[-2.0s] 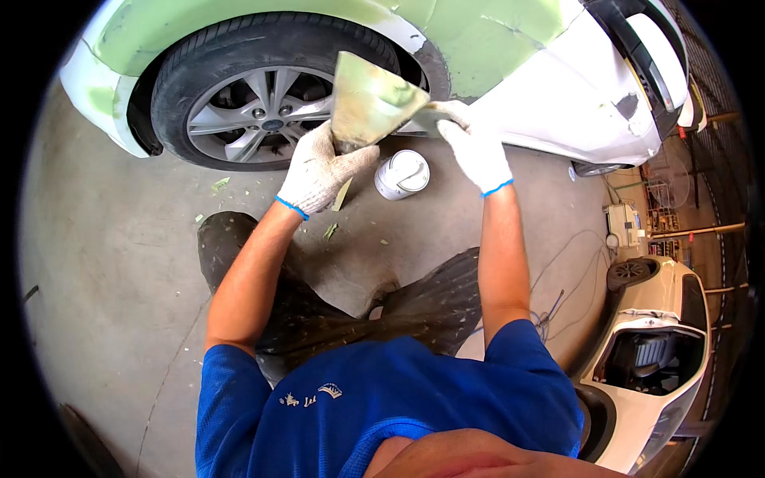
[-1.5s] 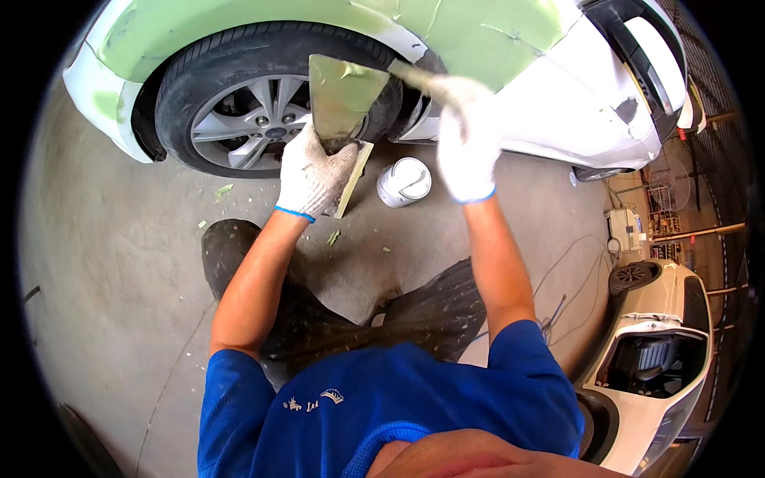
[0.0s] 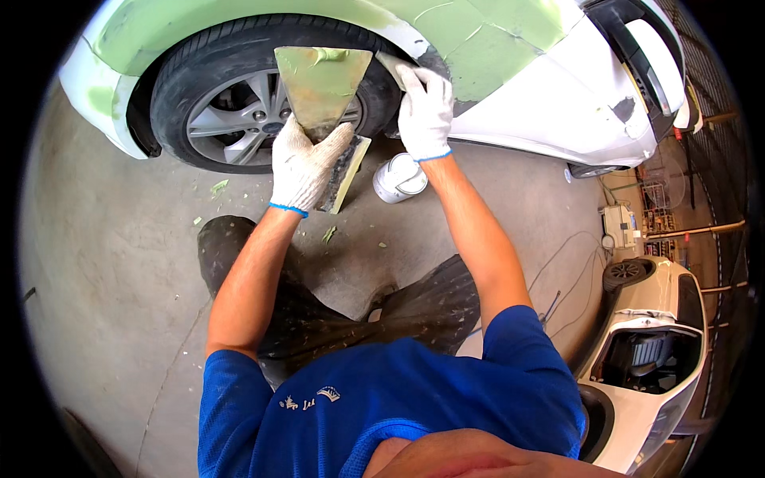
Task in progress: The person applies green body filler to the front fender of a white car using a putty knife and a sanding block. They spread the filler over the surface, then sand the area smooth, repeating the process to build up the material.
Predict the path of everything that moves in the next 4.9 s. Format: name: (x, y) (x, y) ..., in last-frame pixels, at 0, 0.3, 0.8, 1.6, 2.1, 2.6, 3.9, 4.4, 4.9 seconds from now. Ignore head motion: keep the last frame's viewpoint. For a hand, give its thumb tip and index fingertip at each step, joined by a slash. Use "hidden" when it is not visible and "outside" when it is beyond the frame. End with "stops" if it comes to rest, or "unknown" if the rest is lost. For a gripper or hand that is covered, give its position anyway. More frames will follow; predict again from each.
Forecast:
wide putty knife coated with green filler: (320, 87) (354, 99) (374, 111) (337, 113) (334, 134) (343, 231) (399, 237) (371, 191) (387, 167)
metal putty knife with filler smears: (394, 68) (474, 73) (457, 98) (403, 78) (387, 109) (397, 215) (454, 204) (453, 190) (426, 182)
left hand: (349, 128)/(333, 112) (372, 148)/(359, 132) (380, 159)/(365, 136) (345, 160)/(330, 137) (354, 178)/(334, 153) (358, 277)/(346, 242) (412, 288)/(393, 258) (395, 229)/(360, 206) (390, 191)/(374, 192)
right hand: (410, 96)/(404, 67) (489, 85)/(497, 63) (469, 115)/(463, 91) (415, 95)/(409, 71) (410, 127)/(395, 105) (418, 203)/(404, 169) (492, 216)/(477, 199) (471, 176)/(458, 168) (428, 168)/(424, 166)

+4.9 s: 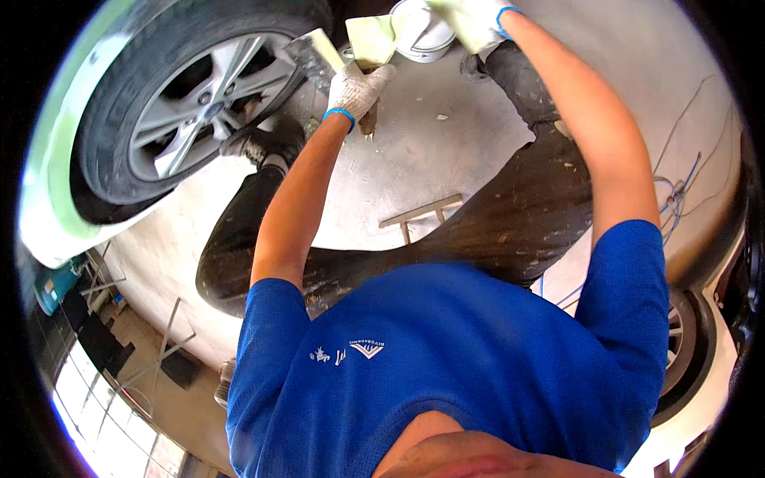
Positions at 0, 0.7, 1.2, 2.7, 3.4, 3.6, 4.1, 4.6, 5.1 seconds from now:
wide putty knife coated with green filler: (371, 42) (416, 2) (421, 14) (426, 37) stops
metal putty knife with filler smears: (464, 22) (475, 21) (497, 24) (426, 7) stops
long dark rectangular spreading blade: (320, 66) (320, 66) (320, 66) (371, 125) (245, 145) (164, 117) hidden hidden hidden
left hand: (391, 70)/(376, 78) (433, 29)/(406, 21) (436, 40)/(409, 39) (355, 109)/(355, 95) (245, 158)/(244, 137) (254, 190)/(248, 182) unknown
right hand: (450, 5)/(448, 3) (484, 4)/(489, 10) (514, 13)/(515, 17) (364, 33)/(373, 18) (333, 163)/(335, 133) (278, 153)/(242, 130) unknown

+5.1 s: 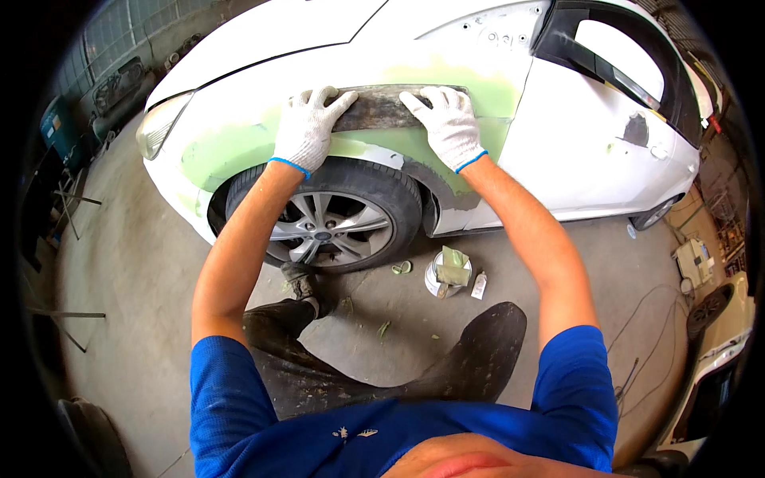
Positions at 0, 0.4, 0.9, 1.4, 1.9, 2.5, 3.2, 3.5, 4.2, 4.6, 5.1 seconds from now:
long dark rectangular spreading blade: (379, 106) (377, 102) (371, 99) (363, 98) (368, 100) (369, 150) (359, 186) (360, 171) (361, 185) (375, 118) (364, 148)
left hand: (320, 121)/(351, 91) (319, 116)/(350, 88) (313, 113)/(345, 85) (304, 119)/(332, 86) (306, 118)/(338, 86) (312, 156)/(349, 127) (312, 188)/(343, 170) (309, 172)/(348, 153) (314, 190)/(345, 170) (311, 128)/(346, 98) (317, 125)/(349, 98)
right hand: (426, 116)/(404, 94) (426, 111)/(402, 90) (426, 108)/(401, 88) (418, 107)/(394, 88) (419, 108)/(398, 88) (422, 165)/(397, 142) (402, 203)/(383, 182) (400, 184)/(382, 168) (405, 202)/(387, 183) (434, 127)/(407, 107) (432, 122)/(405, 99)

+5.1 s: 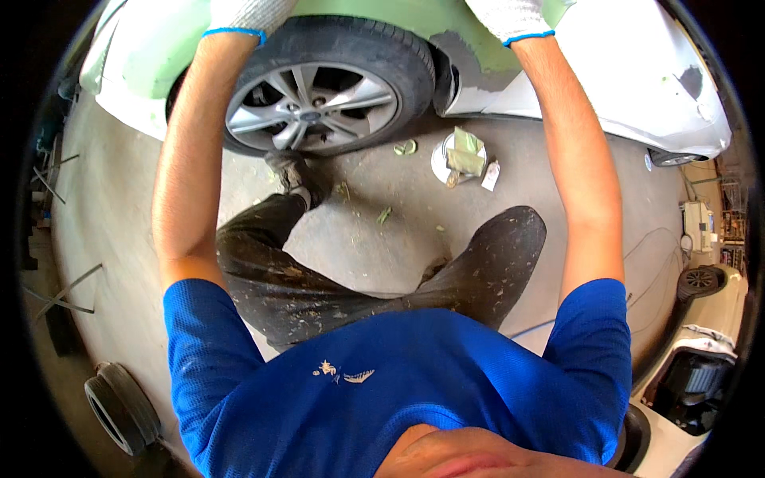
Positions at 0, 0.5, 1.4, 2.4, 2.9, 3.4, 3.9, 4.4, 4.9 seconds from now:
long dark rectangular spreading blade: (360, 5) (347, 39) outside (360, 25) (361, 38) hidden hidden hidden (358, 50)
left hand: outside (281, 51)/(321, 17) outside (285, 16)/outside (282, 50)/(330, 7) unknown
right hand: outside (413, 60)/(390, 34) outside (425, 57)/(404, 15) (441, 61)/(409, 28) unknown

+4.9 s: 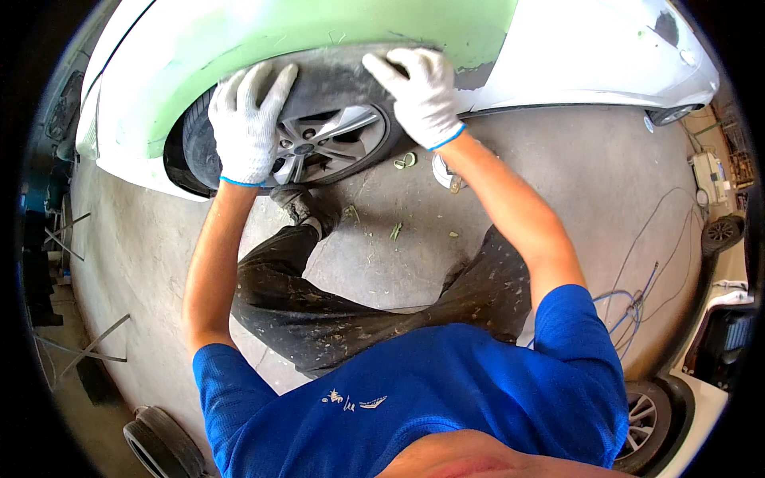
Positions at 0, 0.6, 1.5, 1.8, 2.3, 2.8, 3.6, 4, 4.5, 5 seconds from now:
long dark rectangular spreading blade: (331, 78) outside outside outside outside (330, 58) (360, 138) (367, 140) outside outside
left hand: (262, 102)/(295, 62) (276, 13)/outside (274, 3)/outside (270, 9)/outside (259, 4)/outside (252, 80)/(292, 39) (303, 164)/(320, 123) (309, 165)/(325, 124) (246, 13)/outside outside
right hand: (390, 76)/(367, 57) outside outside outside outside (386, 78)/(362, 46) (421, 145)/(400, 116) (428, 149)/(405, 117) outside outside

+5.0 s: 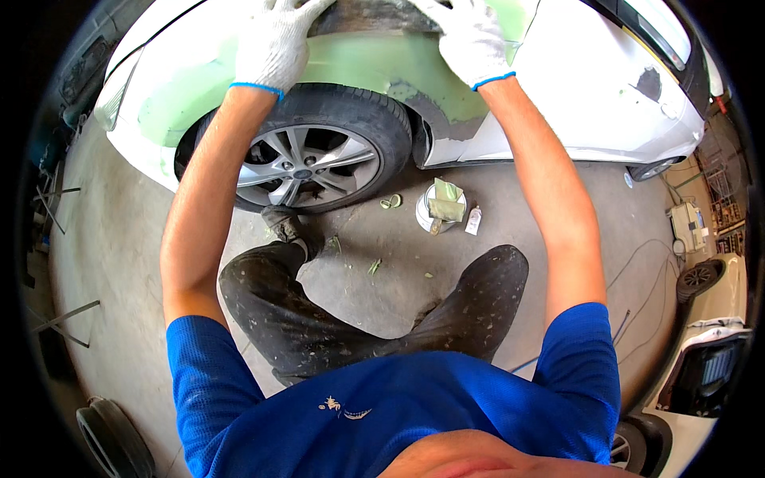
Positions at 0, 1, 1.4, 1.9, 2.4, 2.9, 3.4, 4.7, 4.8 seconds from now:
long dark rectangular spreading blade: (373, 14) (333, 117) (375, 38) (349, 72) (330, 102) (376, 24) (364, 47) (335, 181) (336, 183)
left hand: (295, 24)/outside (276, 129)/(307, 99) (292, 47)/(340, 11) (294, 46)/(341, 12) (264, 110)/(305, 81) (296, 29)/outside (291, 46)/(335, 20) (285, 193)/(309, 164) (287, 194)/(311, 165)
right hand: (448, 28)/outside (387, 127)/(366, 106) (442, 47)/(413, 22) (440, 51)/(414, 18) (381, 115)/(362, 95) (446, 33)/(416, 12) (434, 63)/(406, 35) (381, 192)/(369, 172) (385, 192)/(372, 172)

